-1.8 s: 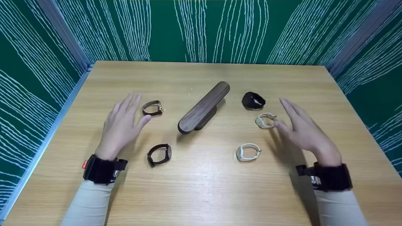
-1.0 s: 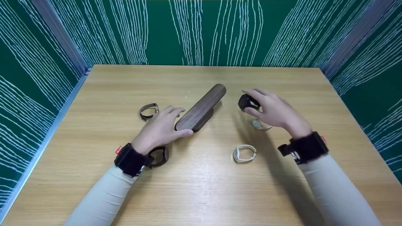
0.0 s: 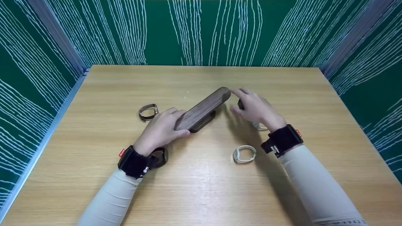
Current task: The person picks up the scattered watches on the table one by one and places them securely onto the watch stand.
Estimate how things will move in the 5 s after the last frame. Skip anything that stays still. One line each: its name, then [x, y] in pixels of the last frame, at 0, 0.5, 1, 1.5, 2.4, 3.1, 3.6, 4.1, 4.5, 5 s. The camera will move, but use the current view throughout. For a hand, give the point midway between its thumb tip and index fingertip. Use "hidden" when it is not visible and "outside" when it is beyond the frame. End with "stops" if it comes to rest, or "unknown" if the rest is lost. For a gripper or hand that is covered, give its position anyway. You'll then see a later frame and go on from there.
dark wooden watch stand: [202, 110] [204, 113] [204, 115] [205, 116] [205, 116] [206, 117] stops
left hand: [197, 121] [194, 120] [192, 117] [189, 116] [188, 115] [187, 114] [187, 115] [187, 115] [187, 116] [180, 113]
right hand: [238, 98] [239, 100] [239, 104] [242, 108] [243, 110] [243, 113] [244, 118] [245, 120] [245, 120] [243, 118]

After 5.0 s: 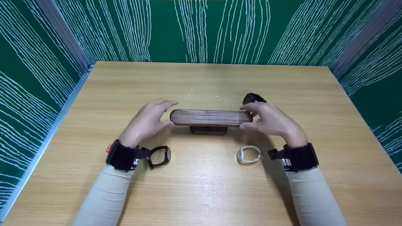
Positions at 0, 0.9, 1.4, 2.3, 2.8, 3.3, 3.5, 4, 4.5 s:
brown strap watch with white dial: [152, 109] [155, 110] [156, 112] [157, 113] [158, 107] [180, 105] [192, 111] [206, 119] [210, 121]
left hand: [183, 112] [166, 114] [167, 119] [163, 113] [171, 109] [190, 107] [199, 111] [210, 119] [212, 120]
right hand: [248, 117] [239, 109] [239, 110] [239, 110] [239, 110] [234, 108] [229, 111] [219, 120] [220, 122]

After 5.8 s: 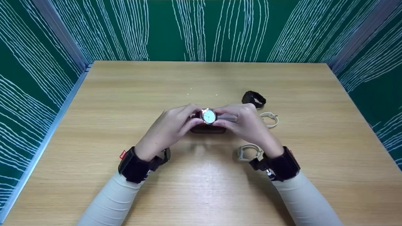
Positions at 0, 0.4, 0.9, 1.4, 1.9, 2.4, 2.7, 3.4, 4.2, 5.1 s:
brown strap watch with white dial: [209, 116] [212, 111] [235, 96] [248, 96] [250, 100] [251, 104] [250, 107] [247, 112] [245, 113] [242, 114]
left hand: [210, 115] [204, 107] [185, 105] [185, 109] stops
right hand: [222, 117] [228, 112] [249, 99] [260, 99] [261, 105] [262, 108] [262, 111] [259, 117] [257, 121] [254, 122]

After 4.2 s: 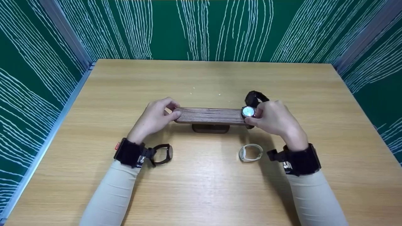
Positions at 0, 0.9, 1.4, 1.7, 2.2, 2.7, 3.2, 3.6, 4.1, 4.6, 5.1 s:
brown strap watch with white dial: [248, 113] [245, 114] [240, 114] [237, 114] [234, 114] [231, 113] [228, 113] [225, 114] [223, 113] [221, 114] [220, 113]
right hand: [260, 121] [257, 123] [252, 122] [250, 122] [245, 122] [242, 122] [238, 122] [236, 123] [233, 122] [231, 122] [230, 121]

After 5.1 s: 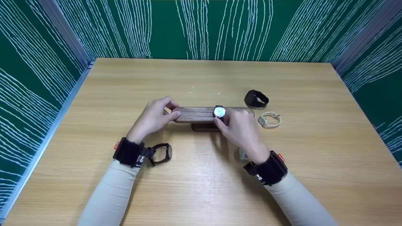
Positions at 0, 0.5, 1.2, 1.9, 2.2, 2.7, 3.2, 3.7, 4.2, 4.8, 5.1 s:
black watch with round dark dial: [160, 153] [160, 153] [160, 153] [160, 153] [160, 153] [160, 154] [161, 153] [163, 152] [179, 145] [198, 127] [204, 123]
left hand: [188, 110] [188, 110] [188, 110] [181, 110] [175, 127] [174, 146] [173, 146] [177, 146] [189, 140] [202, 124] [207, 121]
right hand: [229, 120] [228, 121] [228, 122] [231, 120] [231, 115] [231, 109] [230, 110] [230, 111] [226, 113] [212, 122] [213, 124]

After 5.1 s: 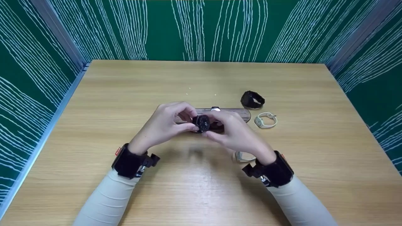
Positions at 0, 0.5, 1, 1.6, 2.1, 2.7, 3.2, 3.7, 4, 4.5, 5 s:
black watch with round dark dial: [201, 124] [203, 119] [204, 118] [204, 118] [206, 115] [220, 103] [237, 96] [245, 96] [247, 98] [247, 104] [245, 110]
left hand: [204, 122] [204, 118] [203, 118] [204, 118] [204, 115] [188, 105] [187, 109] stops
right hand: [210, 125] [214, 123] [217, 120] [217, 121] [219, 117] [234, 106] [249, 99] [257, 98] [258, 101] [258, 107] [256, 112]

